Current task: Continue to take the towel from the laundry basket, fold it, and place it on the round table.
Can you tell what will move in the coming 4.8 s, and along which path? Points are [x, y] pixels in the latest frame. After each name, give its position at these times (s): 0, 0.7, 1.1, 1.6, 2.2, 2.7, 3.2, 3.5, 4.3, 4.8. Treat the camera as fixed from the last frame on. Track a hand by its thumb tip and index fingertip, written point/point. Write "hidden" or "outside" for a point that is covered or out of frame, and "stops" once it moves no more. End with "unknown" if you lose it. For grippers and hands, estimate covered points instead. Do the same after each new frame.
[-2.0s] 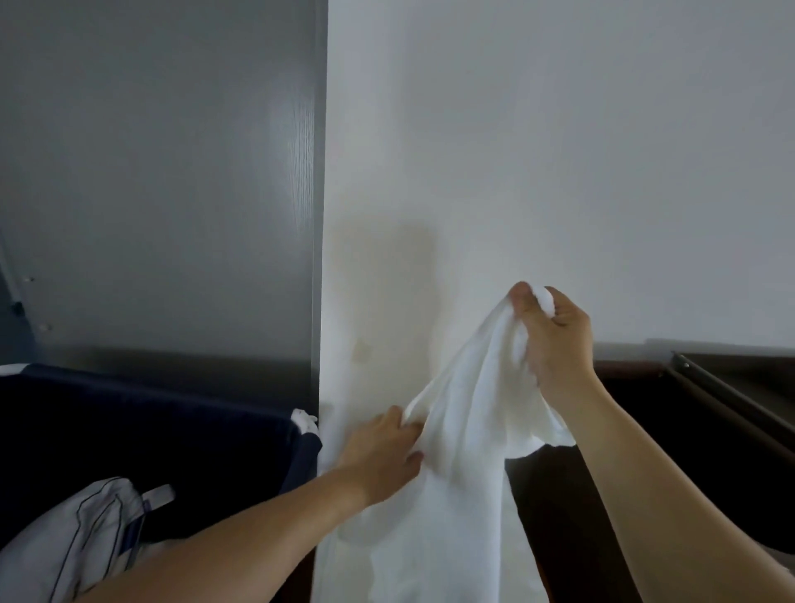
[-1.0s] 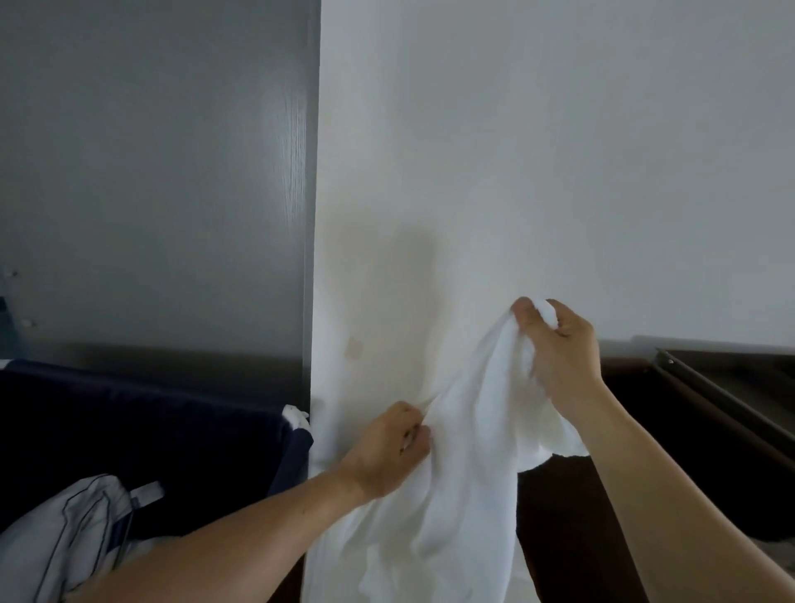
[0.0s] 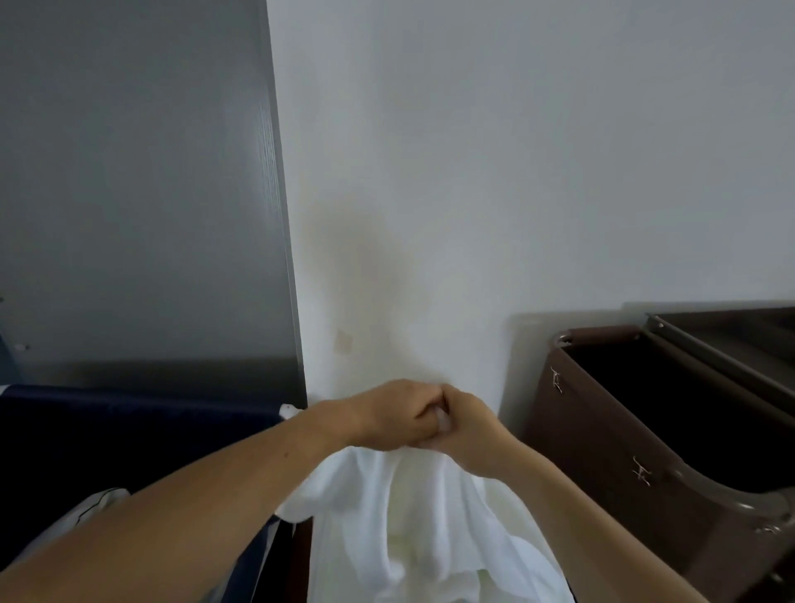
white towel: [420, 522] [423, 503] [400, 513] [397, 502] [411, 455] [427, 388] [404, 429] [434, 442] [447, 232] [443, 409]
left hand: [438, 413]/[437, 424] [350, 428]/[341, 433] [396, 412]/[386, 414] [383, 430]/[383, 430] [381, 379]/[386, 383] [376, 185]/[397, 173] [318, 181]/[326, 168] [453, 296]/[468, 288] outside [391, 278]/[374, 316]
right hand: [408, 445]/[417, 416] [460, 372]/[462, 373] [405, 443]/[390, 401] [412, 421]/[419, 426] [439, 379]/[442, 387] [442, 336]/[454, 353] [511, 431]/[505, 443] [504, 325]/[497, 331] [607, 145]/[599, 178] [558, 287]/[575, 285]

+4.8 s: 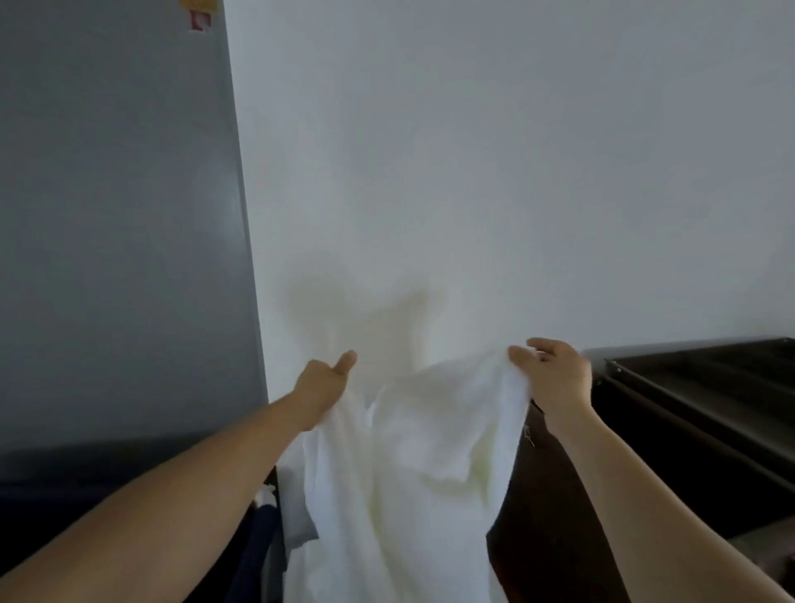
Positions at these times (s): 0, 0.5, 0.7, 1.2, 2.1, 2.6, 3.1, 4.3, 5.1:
white towel: [410, 479] [404, 543] [410, 555] [407, 599] [393, 374] [419, 386] [381, 435] [351, 497] [356, 538]
left hand: [353, 347]/[340, 384] [371, 411]/[370, 417] [409, 419]/[399, 456] [407, 449]/[411, 488] [381, 175]/[384, 174] [369, 184]/[368, 187] [338, 264]/[341, 268] [320, 332]/[340, 327] [294, 352]/[308, 352]
right hand: [509, 349]/[525, 345] [448, 399]/[451, 404] [415, 415]/[416, 421] [414, 448]/[403, 477] [357, 448]/[363, 460] [405, 364]/[401, 371] [421, 437]/[429, 392] [441, 543]/[419, 541] [466, 529]/[462, 534]

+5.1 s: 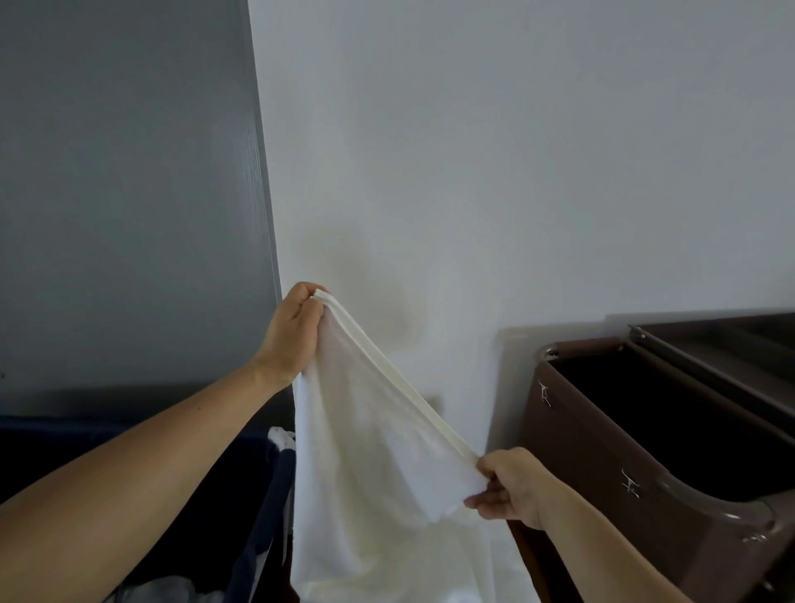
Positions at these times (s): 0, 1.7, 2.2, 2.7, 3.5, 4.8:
white towel: [379, 479] [411, 320] [390, 335] [415, 351] [402, 242] outside
left hand: [319, 300]/[333, 301] [241, 112]/[236, 105] [224, 118]/[244, 141] [342, 151]/[295, 184] [296, 33]/[275, 24] outside
right hand: [484, 477]/[479, 481] [543, 82]/[566, 109] [523, 138]/[535, 122] [559, 143]/[560, 152] [551, 26]/[541, 37] [718, 556]/[701, 552]

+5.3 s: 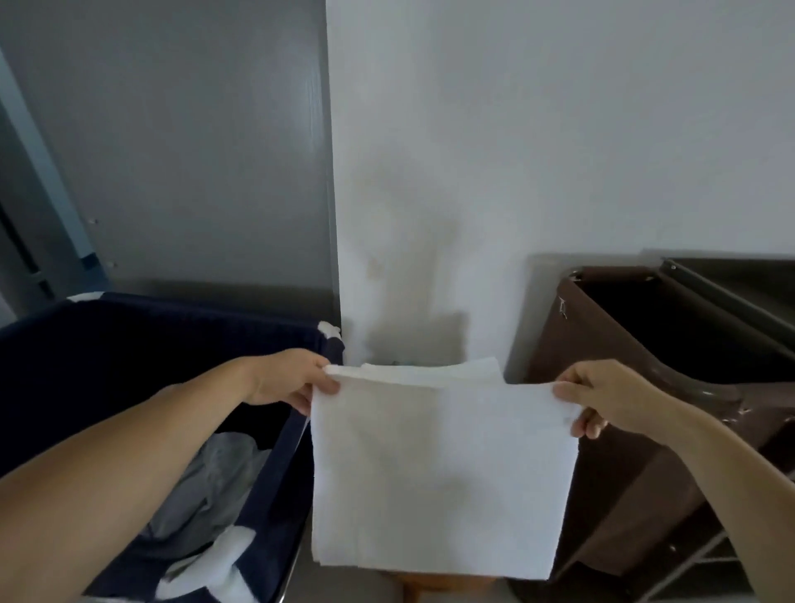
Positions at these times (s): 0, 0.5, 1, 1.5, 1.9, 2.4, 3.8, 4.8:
white towel: [441, 475] [424, 447] [429, 494] [438, 499] [442, 498] [435, 511] [438, 483] [445, 465]
left hand: [338, 387]/[342, 388] [365, 342]/[366, 345] [372, 381]/[373, 382] [377, 383]/[379, 389] [381, 393]/[380, 400] [376, 406]/[365, 402] [354, 498]/[328, 509] [334, 442]/[362, 465]
right hand: [552, 389]/[555, 396] [493, 338]/[498, 348] [503, 381]/[506, 380] [492, 389]/[495, 395] [518, 423]/[521, 420] [504, 417]/[524, 417] [500, 522]/[526, 547] [516, 421]/[498, 419]

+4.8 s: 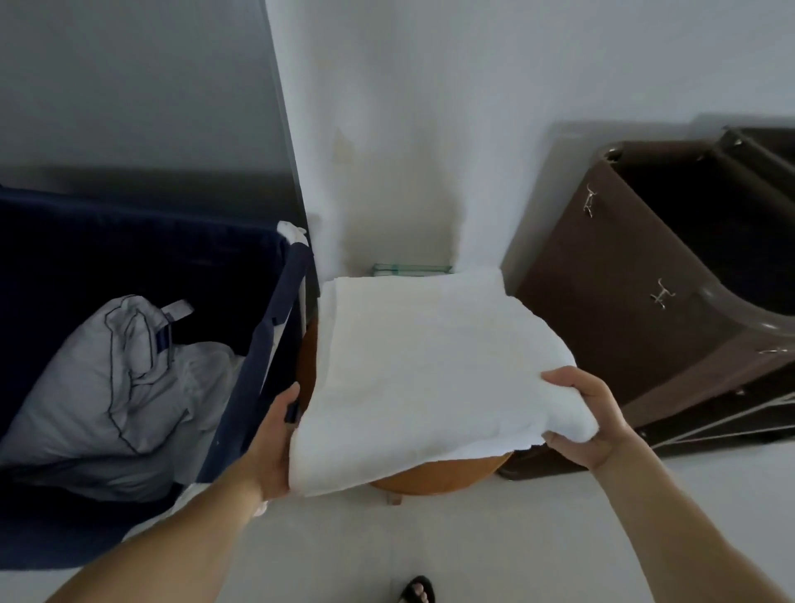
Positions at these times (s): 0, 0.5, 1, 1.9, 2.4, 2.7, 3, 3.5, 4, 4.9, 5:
white towel: [435, 385] [434, 331] [434, 282] [425, 363] [427, 359] [414, 334] stops
white towel: [201, 404] [201, 404] [201, 404] [201, 404] [201, 404] [201, 404] [201, 404] [201, 404] [191, 410] [161, 388] [146, 374]

